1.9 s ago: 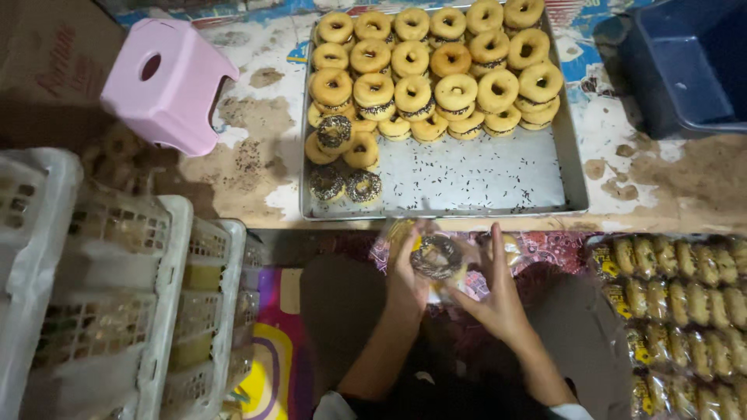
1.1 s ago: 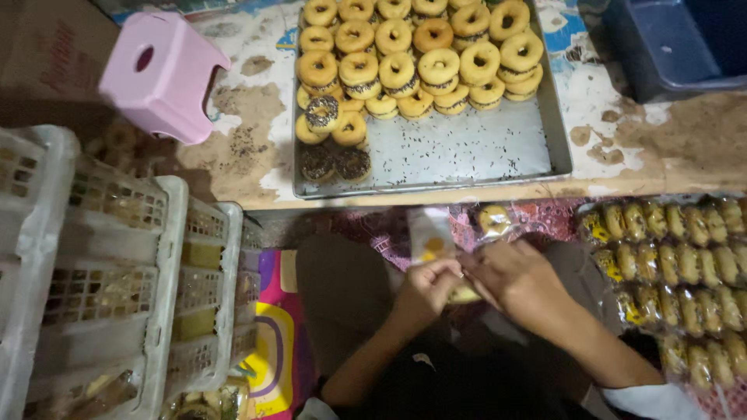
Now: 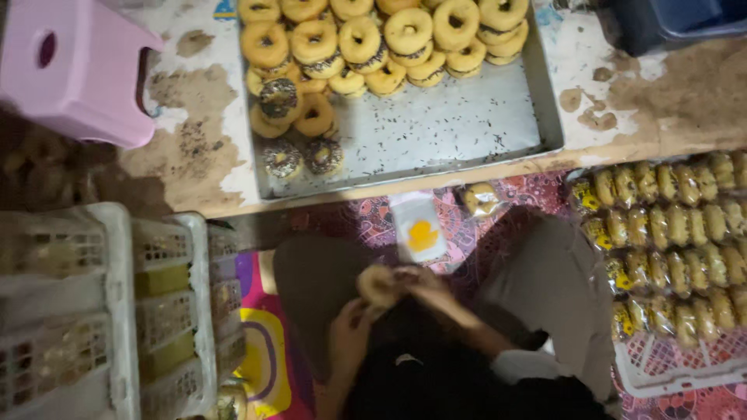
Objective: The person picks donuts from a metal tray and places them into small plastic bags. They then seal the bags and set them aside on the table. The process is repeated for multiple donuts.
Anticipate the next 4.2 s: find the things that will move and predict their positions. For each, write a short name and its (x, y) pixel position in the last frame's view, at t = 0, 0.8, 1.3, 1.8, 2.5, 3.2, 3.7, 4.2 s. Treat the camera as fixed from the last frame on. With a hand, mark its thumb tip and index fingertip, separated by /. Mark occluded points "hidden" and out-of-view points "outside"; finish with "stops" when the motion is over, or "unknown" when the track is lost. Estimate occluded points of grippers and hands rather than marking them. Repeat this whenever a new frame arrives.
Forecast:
metal tray of donuts: (399, 70) (399, 70) (399, 70) (399, 70) (399, 70) (399, 70) (388, 66) (385, 106)
chocolate sprinkle donut: (378, 285) (643, 296) (693, 354) hidden hidden hidden hidden hidden
chocolate sprinkle donut: (323, 155) (323, 155) (323, 155) (323, 155) (323, 155) (377, 218) (326, 190) hidden
clear bag with yellow logo: (378, 287) (643, 296) (693, 354) hidden hidden hidden hidden hidden
clear bag with yellow logo: (419, 229) (419, 229) (419, 229) (407, 231) (285, 234) (353, 200) (315, 184) (284, 255)
stack of bagged donuts: (481, 199) (631, 321) (654, 357) (627, 324) stops
left hand: (372, 309)/(363, 300) (417, 297)/(419, 279) (405, 272)/(404, 262) (411, 246)/(389, 205) (269, 227)/(286, 214) (355, 211)/(357, 197) (339, 206)/(316, 188) (276, 273)/(285, 255)
right hand: (390, 286)/(386, 278) (623, 334)/(651, 280) (624, 363)/(696, 342) (409, 223)/(405, 209) (342, 175)/(346, 162) (376, 240)/(407, 172) (500, 172)/(512, 161) (542, 153)/(534, 158)

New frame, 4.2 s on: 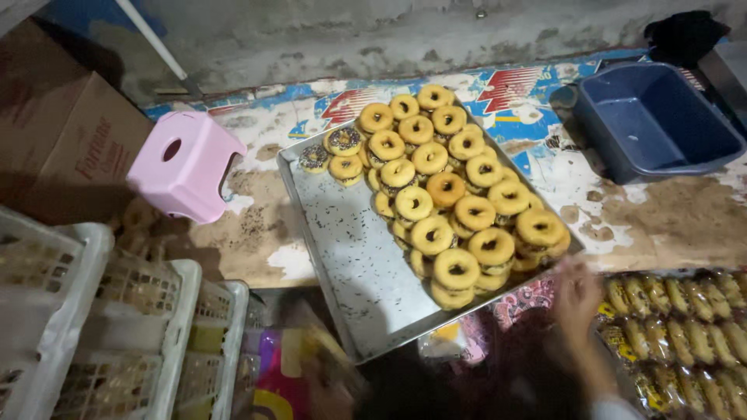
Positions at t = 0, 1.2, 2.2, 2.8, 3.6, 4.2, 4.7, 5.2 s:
metal tray of donuts: (423, 216) (430, 185) stops
chocolate sprinkle donut: hidden (300, 315) (429, 325) outside (336, 363) (486, 306) (508, 307) (508, 307)
chocolate sprinkle donut: (375, 117) (375, 117) (375, 117) (375, 117) (375, 117) (375, 117) (375, 117) (547, 211)
clear bag with yellow logo: (315, 344) (291, 313) (422, 320) outside (336, 366) (485, 306) (508, 307) (508, 307)
clear bag with yellow logo: (442, 336) (442, 336) (442, 336) (442, 336) (442, 336) (442, 336) (443, 334) (410, 304)
left hand: (307, 362)/(317, 343) (286, 315)/(292, 300) (427, 319)/(451, 321) (467, 409)/(471, 405) (330, 401)/(328, 400) (433, 348)/(417, 318) (449, 332)/(426, 297) (399, 301)/(410, 295)
right hand: (564, 267)/(557, 270) (550, 255)/(537, 251) (444, 354)/(471, 293) (501, 384)/(496, 367) (375, 370)/(371, 366) (488, 313)/(494, 306) (438, 319)/(435, 309) (535, 233)/(532, 219)

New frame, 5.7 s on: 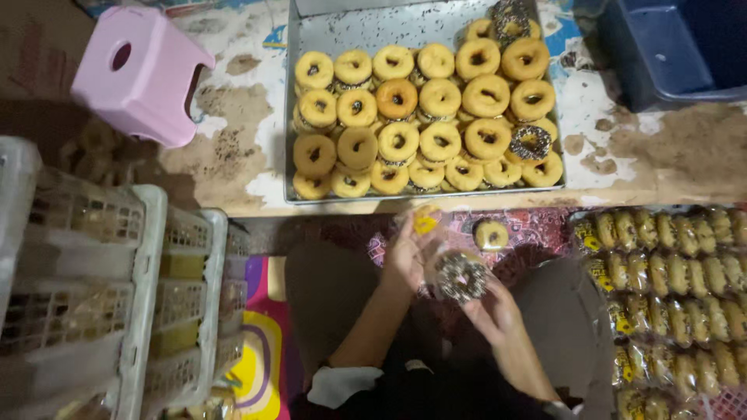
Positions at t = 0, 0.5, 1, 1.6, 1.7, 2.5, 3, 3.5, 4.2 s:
chocolate sprinkle donut: (460, 276) (436, 262) (438, 307) (424, 329) (421, 333) (490, 235) (498, 237) stops
chocolate sprinkle donut: (488, 138) (488, 138) (488, 138) (488, 138) (488, 138) (488, 138) (488, 138) (483, 138) (411, 274)
clear bag with yellow logo: (428, 230) (429, 259) (435, 301) (422, 328) (420, 333) (489, 234) (498, 237) stops
clear bag with yellow logo: (423, 252) (423, 252) (423, 252) (423, 252) (423, 252) (423, 252) (420, 261) (369, 236) (390, 255)
left hand: (405, 216)/(429, 210) (424, 249)/(436, 244) (414, 278)/(416, 263) (418, 335)/(428, 333) (394, 315)/(410, 311) (416, 272)/(409, 253) (418, 267)/(403, 228) (357, 227)/(380, 226) (413, 261)/(401, 233)
right hand: (486, 268)/(470, 253) (456, 271)/(469, 240) (449, 273)/(446, 264) (436, 359)/(433, 351) (411, 353)/(409, 346) (502, 229)/(504, 225) (416, 250)/(411, 236) (479, 172)/(468, 148) (431, 282)/(424, 259)

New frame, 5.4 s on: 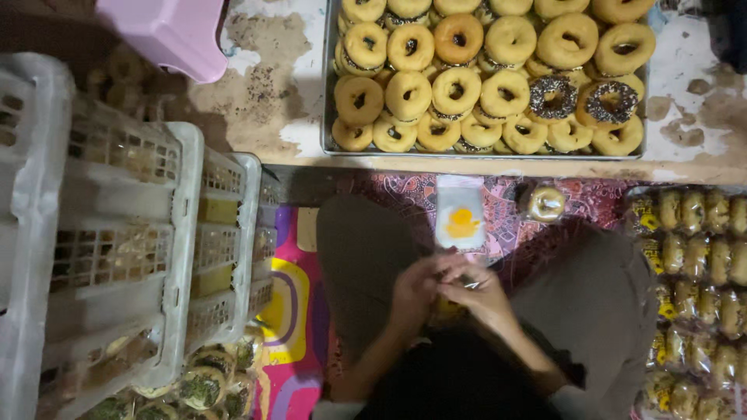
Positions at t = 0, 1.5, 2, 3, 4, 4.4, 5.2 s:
chocolate sprinkle donut: hidden (688, 393) (710, 400) hidden hidden hidden hidden
chocolate sprinkle donut: (545, 203) (722, 405) (734, 406) hidden hidden hidden hidden
chocolate sprinkle donut: (451, 306) outside hidden hidden hidden hidden hidden
chocolate sprinkle donut: (456, 91) (456, 91) (456, 91) (454, 84) (454, 236) (453, 293) (377, 252)
clear bag with yellow logo: hidden (688, 393) (710, 400) hidden hidden hidden hidden
clear bag with yellow logo: (545, 203) (722, 405) (734, 406) hidden hidden hidden hidden
clear bag with yellow logo: (453, 297) outside hidden hidden hidden hidden hidden
clear bag with yellow logo: (460, 215) (460, 215) (460, 215) (384, 178) (454, 240) (452, 288) (377, 255)
left hand: (436, 263)/(454, 253) (434, 259)/(427, 245) (443, 234)/(442, 224) (370, 169)/(392, 161) (456, 244)/(442, 209) (449, 299)/(466, 288) (369, 272)/(365, 270)
right hand: (445, 290)/(445, 281) outside (746, 335)/outside (465, 123)/(461, 112) (474, 237)/(472, 222) (482, 265)/(483, 248) (400, 257)/(402, 253)

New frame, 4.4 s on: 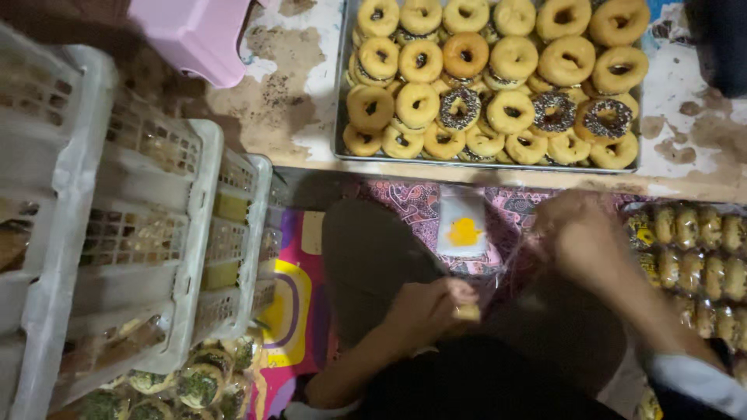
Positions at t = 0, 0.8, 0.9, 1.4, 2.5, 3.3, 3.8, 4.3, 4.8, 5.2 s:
chocolate sprinkle donut: (465, 310) (387, 273) (409, 283) (533, 228) (533, 228) (533, 228) (533, 228) (533, 228) hidden hidden
chocolate sprinkle donut: (417, 104) (417, 104) (417, 104) (417, 104) (454, 261) (487, 311) (478, 321) (389, 231) (522, 226) (542, 223)
clear bag with yellow logo: (463, 306) (387, 275) (409, 285) (533, 230) (533, 230) (533, 230) (533, 230) (533, 230) hidden hidden
clear bag with yellow logo: (462, 224) (462, 224) (462, 224) (455, 220) (413, 187) (495, 302) (485, 321) (391, 231) (523, 225) (542, 224)
left hand: (460, 316)/(477, 306) (378, 291)/(374, 290) (400, 296)/(396, 292) (457, 247)/(444, 205) (394, 182)/(413, 176) (473, 270)/(483, 269) (477, 318)/(487, 293) (371, 268)/(370, 267) (459, 264)/(453, 242) (459, 257)/(447, 220)
right hand: (493, 284)/(494, 268) (408, 279)/(410, 275) (422, 279)/(425, 272) (461, 218)/(461, 214) (465, 243)/(449, 229) (501, 273)/(496, 257) (478, 337)/(466, 314) (417, 256)/(414, 255) (518, 232)/(528, 229) (454, 226)/(460, 221)

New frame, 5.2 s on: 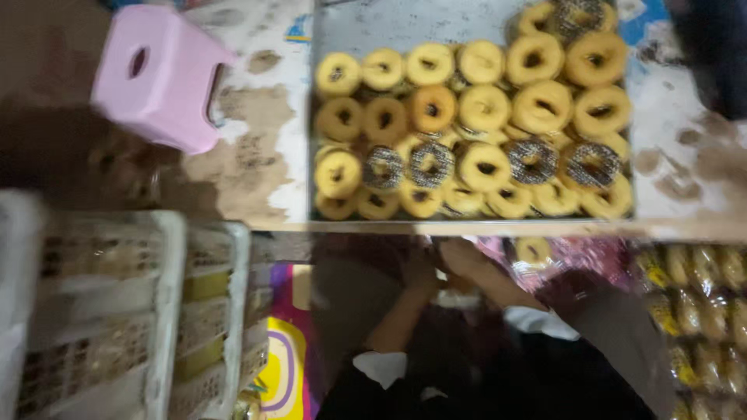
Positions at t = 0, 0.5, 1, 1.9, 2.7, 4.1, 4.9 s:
chocolate sprinkle donut: (337, 174) (337, 174) (399, 297) (466, 389) (374, 288) hidden hidden
clear bag with yellow logo: (441, 271) (298, 266) (330, 246) outside (370, 303) hidden hidden
left hand: (447, 286)/(431, 246) (315, 265)/(333, 249) (339, 235)/(354, 220) (453, 361)/(461, 357) (357, 326)/(357, 322) (437, 326)/(435, 307) (454, 284)/(432, 238)
right hand: (439, 254)/(445, 247) (362, 262)/(332, 243) (422, 273)/(407, 262) (482, 352)/(473, 337) (411, 309)/(408, 306) outside (440, 258)/(441, 242)

